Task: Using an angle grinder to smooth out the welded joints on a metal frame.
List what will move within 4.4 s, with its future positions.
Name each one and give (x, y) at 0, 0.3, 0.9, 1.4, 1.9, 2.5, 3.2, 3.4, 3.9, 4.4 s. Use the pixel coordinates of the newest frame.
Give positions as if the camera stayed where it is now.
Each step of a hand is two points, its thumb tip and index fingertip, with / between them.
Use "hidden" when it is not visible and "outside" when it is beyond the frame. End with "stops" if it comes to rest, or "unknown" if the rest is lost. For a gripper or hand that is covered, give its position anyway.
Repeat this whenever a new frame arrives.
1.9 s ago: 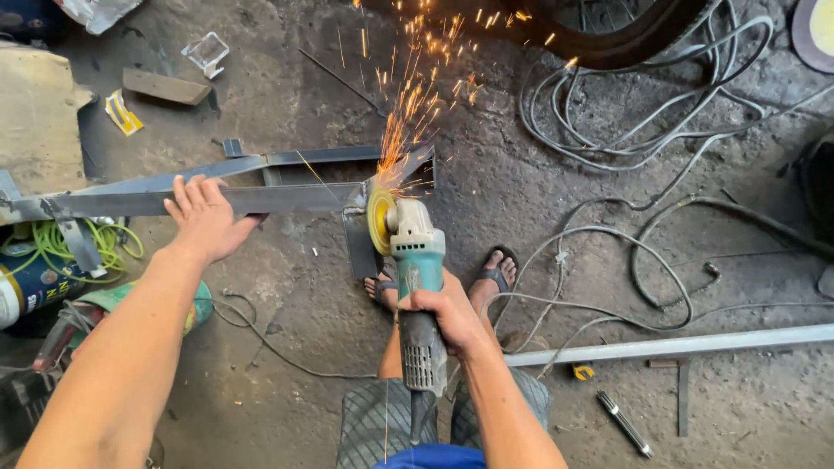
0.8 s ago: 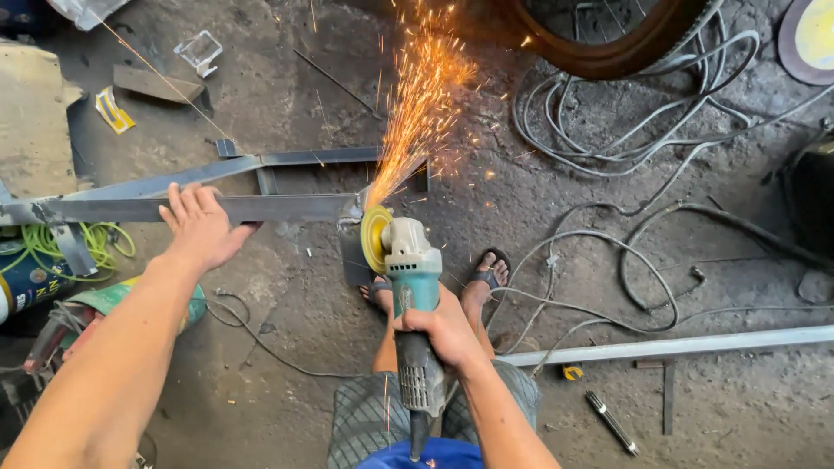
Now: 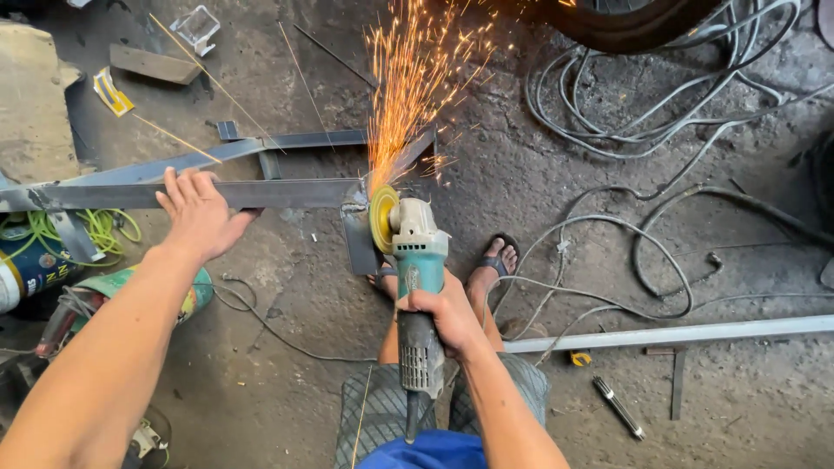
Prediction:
teal angle grinder with yellow disc: (420, 271) (418, 273) (417, 268) (421, 258) (422, 262) (423, 262) (423, 266) (423, 267) (415, 252) (423, 257)
right hand: (405, 299)/(415, 280) (395, 297)/(408, 279) (391, 298)/(405, 273) (387, 282)/(404, 260) (404, 293)/(404, 262) (399, 292)/(405, 257) (398, 296)/(408, 262) (399, 298)/(407, 261) (390, 282)/(406, 250) (405, 285)/(418, 256)

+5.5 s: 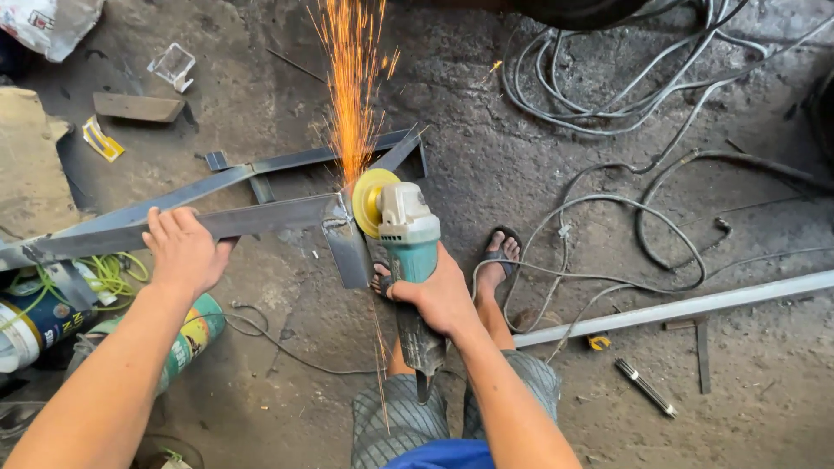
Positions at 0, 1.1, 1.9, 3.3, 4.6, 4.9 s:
teal angle grinder with yellow disc: (412, 261) (421, 284) (419, 280) (420, 290) (418, 268) (419, 260)
right hand: (392, 288)/(409, 252) (405, 319)/(414, 297) (402, 314)/(411, 292) (403, 321)/(414, 299) (404, 300)/(418, 278) (402, 292)/(417, 267)

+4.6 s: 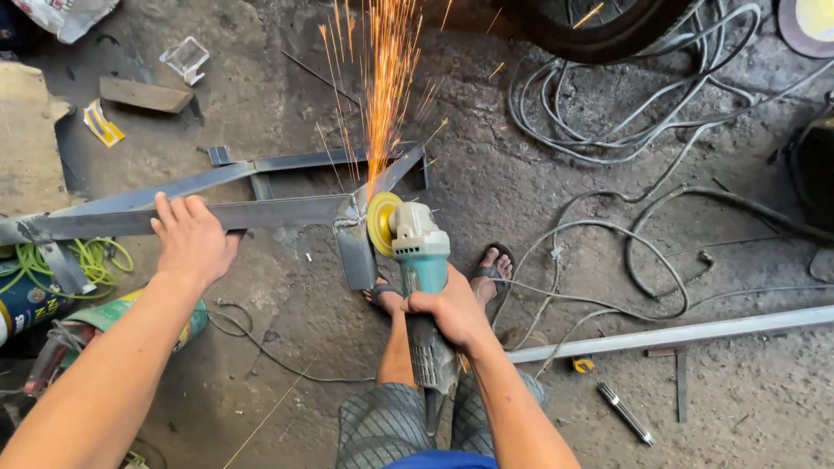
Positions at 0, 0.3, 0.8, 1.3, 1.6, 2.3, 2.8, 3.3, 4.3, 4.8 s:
teal angle grinder with yellow disc: (424, 274) (424, 266) (421, 270) (419, 271) (423, 275) (421, 267) (421, 264) (425, 301) (395, 306) (388, 305)
left hand: (238, 235)/(192, 202) (239, 237)/(192, 203) (238, 238)/(188, 203) (239, 237)/(188, 202) (237, 239)/(189, 203) (239, 240)/(194, 207) (240, 237)/(194, 203) (240, 241)/(204, 208) (229, 215)/(229, 206) (228, 213)/(230, 205)
right hand: (408, 304)/(422, 284) (407, 296)/(421, 273) (395, 301)/(411, 264) (393, 302)/(402, 262) (404, 303)/(410, 269) (404, 296)/(417, 271) (406, 291)/(416, 271) (399, 332)/(422, 297) (361, 340)/(413, 295) (356, 341)/(406, 290)

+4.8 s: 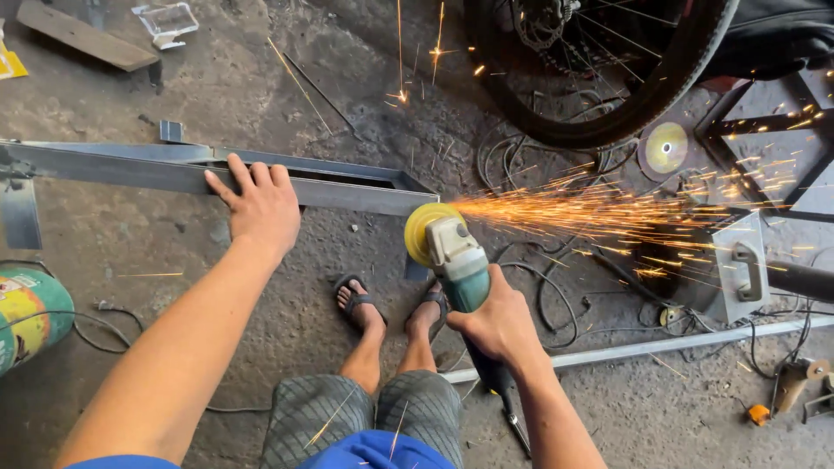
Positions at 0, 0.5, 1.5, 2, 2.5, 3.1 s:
left hand: (276, 191)/(273, 184) (278, 194)/(276, 189) (274, 192)/(272, 187) (295, 207)/(262, 172) (283, 215)/(252, 180) (289, 216)/(256, 181)
right hand: (443, 317)/(475, 279) (447, 317)/(480, 284) (452, 304)/(481, 276) (463, 326)/(457, 310) (474, 315)/(474, 304) (483, 329)/(488, 284)

